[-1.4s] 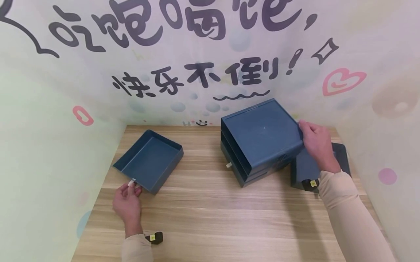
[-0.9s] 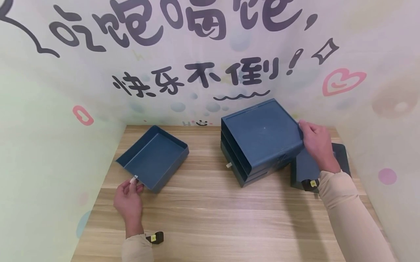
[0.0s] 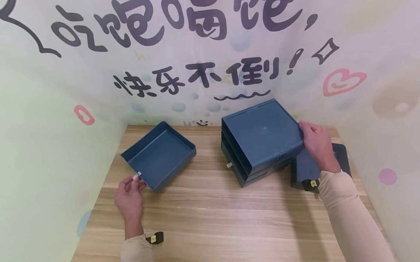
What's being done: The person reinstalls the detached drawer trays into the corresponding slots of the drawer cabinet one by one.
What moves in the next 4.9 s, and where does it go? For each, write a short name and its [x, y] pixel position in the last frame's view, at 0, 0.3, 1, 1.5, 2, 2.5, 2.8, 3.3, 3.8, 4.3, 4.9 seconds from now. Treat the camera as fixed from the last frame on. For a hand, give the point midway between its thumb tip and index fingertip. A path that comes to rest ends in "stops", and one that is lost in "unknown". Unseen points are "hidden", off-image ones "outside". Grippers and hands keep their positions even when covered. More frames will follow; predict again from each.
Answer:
blue drawer tray: [159, 156] [163, 157] [171, 156] [176, 157] [184, 159] [191, 160] [193, 161] [196, 161] [201, 163] [202, 164] [206, 165]
left hand: [137, 176] [140, 176] [145, 175] [149, 175] [156, 175] [161, 176] [163, 176] [165, 176] [169, 177] [170, 176] [174, 177]

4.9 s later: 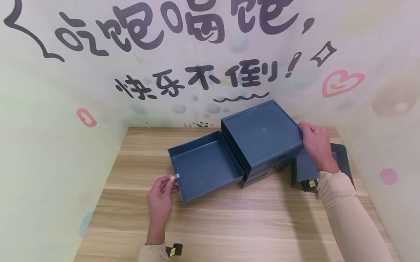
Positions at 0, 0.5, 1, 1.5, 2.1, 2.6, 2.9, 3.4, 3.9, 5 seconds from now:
blue drawer tray: [205, 166] [206, 166] [206, 166] [208, 167] [212, 166] [215, 167] [216, 167] [218, 166] [219, 165] [223, 163]
left hand: [173, 178] [175, 179] [175, 179] [177, 178] [182, 178] [188, 178] [191, 178] [195, 178] [198, 176] [209, 171]

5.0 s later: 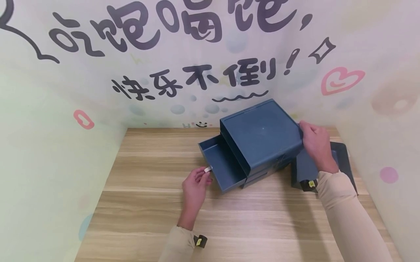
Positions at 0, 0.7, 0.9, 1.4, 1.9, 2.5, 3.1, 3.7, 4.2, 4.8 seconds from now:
blue drawer tray: [222, 163] [225, 162] [226, 161] [228, 161] [229, 159] [231, 159] stops
left hand: [208, 171] [213, 168] [214, 168] [218, 166] [222, 164] [225, 162] [227, 161] stops

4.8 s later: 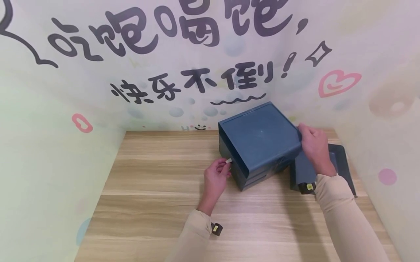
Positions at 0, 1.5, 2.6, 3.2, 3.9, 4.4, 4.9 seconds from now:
blue drawer tray: [232, 161] [232, 161] [232, 161] [232, 161] [230, 166] [230, 171] [231, 175]
blue drawer cabinet: [259, 145] [260, 144] [260, 144] [259, 144] [256, 145] [250, 147] [248, 149]
left hand: [229, 163] [208, 129] [227, 122] [227, 124] [221, 129] [217, 138] [214, 142]
right hand: [302, 134] [330, 164] [320, 197] stops

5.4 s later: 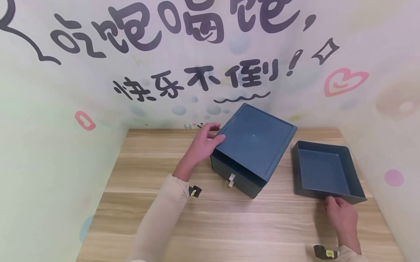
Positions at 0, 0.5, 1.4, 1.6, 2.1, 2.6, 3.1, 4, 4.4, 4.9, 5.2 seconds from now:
blue drawer tray: [234, 175] [234, 174] [236, 177] [236, 177] [239, 177] [241, 178] [242, 179] [242, 178] [243, 178] [245, 173] [245, 169]
blue drawer cabinet: [252, 148] [252, 148] [250, 149] [250, 149] [247, 148] [244, 148] [244, 148] [244, 148] [243, 147] [238, 144] [233, 143]
blue drawer tray: [326, 171] [326, 171] [326, 171] [326, 170] [324, 168] [321, 164] [321, 163] [318, 166] [321, 164] [320, 159] [320, 157]
left hand: [221, 130] [227, 123] [232, 123] [230, 124] [225, 124] [220, 127] [217, 126] [217, 113] [213, 114] [203, 118] [196, 121]
right hand: [328, 198] [330, 198] [330, 198] [330, 198] [329, 197] [328, 195] [329, 193] [327, 194] [330, 193] [329, 190] [330, 189]

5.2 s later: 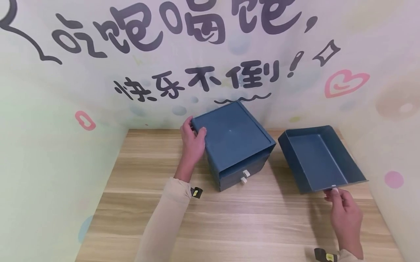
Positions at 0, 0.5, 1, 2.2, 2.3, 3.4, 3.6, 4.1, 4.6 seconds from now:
blue drawer cabinet: [234, 144] [226, 142] stops
blue drawer tray: [320, 159] [316, 158] [312, 160] [304, 165] [301, 166] [289, 167] [287, 166] [284, 164] [281, 162]
left hand: [196, 121] [188, 127] [191, 124] [190, 129] [190, 130] stops
right hand: [330, 190] [332, 191] [333, 191] [333, 191] [331, 191] [320, 189] [319, 187] [316, 185] [314, 179]

